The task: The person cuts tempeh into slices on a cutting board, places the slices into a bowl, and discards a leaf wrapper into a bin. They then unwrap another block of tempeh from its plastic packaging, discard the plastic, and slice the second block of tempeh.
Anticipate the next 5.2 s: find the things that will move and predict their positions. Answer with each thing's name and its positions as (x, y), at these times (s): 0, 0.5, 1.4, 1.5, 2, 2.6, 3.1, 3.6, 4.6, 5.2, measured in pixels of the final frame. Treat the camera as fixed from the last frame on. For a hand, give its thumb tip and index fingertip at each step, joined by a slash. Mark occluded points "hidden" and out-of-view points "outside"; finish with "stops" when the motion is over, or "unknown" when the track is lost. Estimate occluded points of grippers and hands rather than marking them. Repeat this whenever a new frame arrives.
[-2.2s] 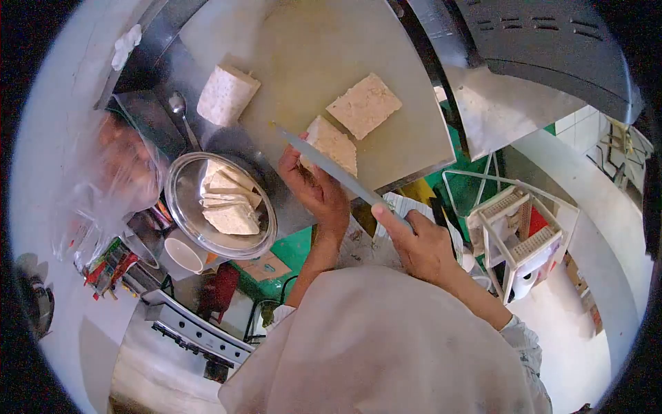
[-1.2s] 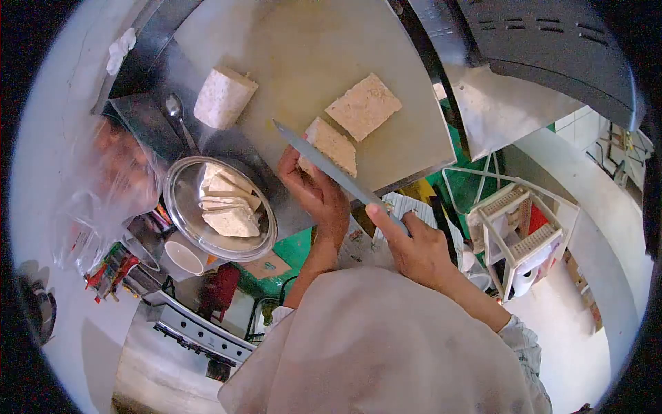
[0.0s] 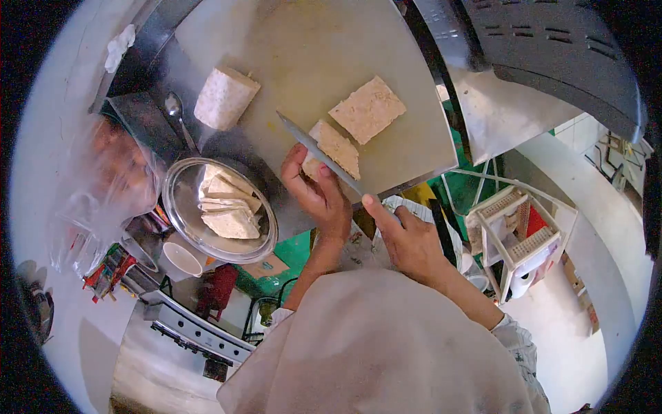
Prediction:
kitchen knife: (339, 171) (335, 166) (336, 159) (335, 159) (341, 154) (354, 164) (361, 165) (345, 186) (342, 187) (337, 182)
right hand: (384, 232)/(366, 195) (384, 222)/(364, 190) (375, 212)/(364, 182) (375, 211)/(364, 181) (374, 201)/(364, 172) (384, 202)/(374, 173) (389, 197)/(380, 168) (390, 246)/(375, 212) (395, 251)/(371, 216) (379, 251)/(363, 211)

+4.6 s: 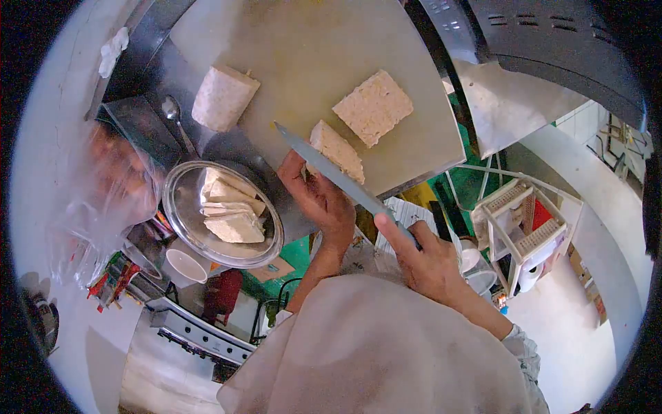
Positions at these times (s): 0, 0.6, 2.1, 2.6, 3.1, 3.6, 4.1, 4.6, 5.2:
kitchen knife: (349, 185) (344, 181) (348, 178) (346, 173) (343, 168) (340, 163) (353, 148) (360, 188) (351, 195)
right hand: (406, 250)/(381, 215) (389, 250)/(372, 210) (379, 252)/(372, 208) (386, 238)/(371, 199) (383, 234)/(366, 192) (381, 214)/(368, 183) (385, 195)/(375, 163) (399, 249)/(387, 211) (396, 260)/(375, 224)

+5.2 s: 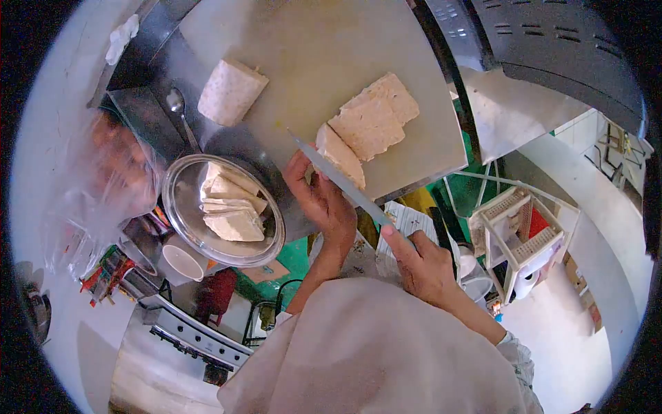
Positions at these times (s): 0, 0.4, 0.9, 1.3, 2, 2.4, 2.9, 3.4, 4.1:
kitchen knife: (356, 196) (352, 190) (343, 180) (358, 193) (353, 182) (350, 178) (348, 172) (346, 162) (357, 164)
right hand: (398, 262)/(379, 224) (394, 258)/(378, 220) (384, 250)/(369, 207) (389, 256)/(375, 219) (390, 247)/(375, 210) (389, 241)/(372, 204) (388, 231)/(369, 196) (385, 218)/(368, 184) (394, 207)/(380, 179)

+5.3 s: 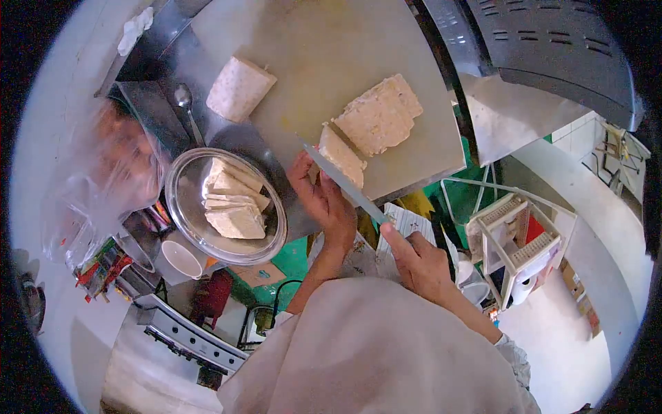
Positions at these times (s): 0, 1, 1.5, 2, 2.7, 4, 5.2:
kitchen knife: (359, 197) (353, 189) (349, 183) (347, 177) (355, 189) (366, 191) (363, 185)
left hand: (324, 171)/(308, 152) (326, 166)/(308, 150) (325, 165)/(307, 150) (327, 162)/(311, 148) (326, 163)/(314, 148) (332, 161)/(317, 145) (338, 160)/(326, 147)
right hand: (395, 260)/(380, 224) (388, 256)/(375, 214) (386, 253)/(371, 209) (384, 246)/(371, 201) (393, 253)/(377, 218) (395, 249)/(388, 213) (389, 252)/(384, 208)

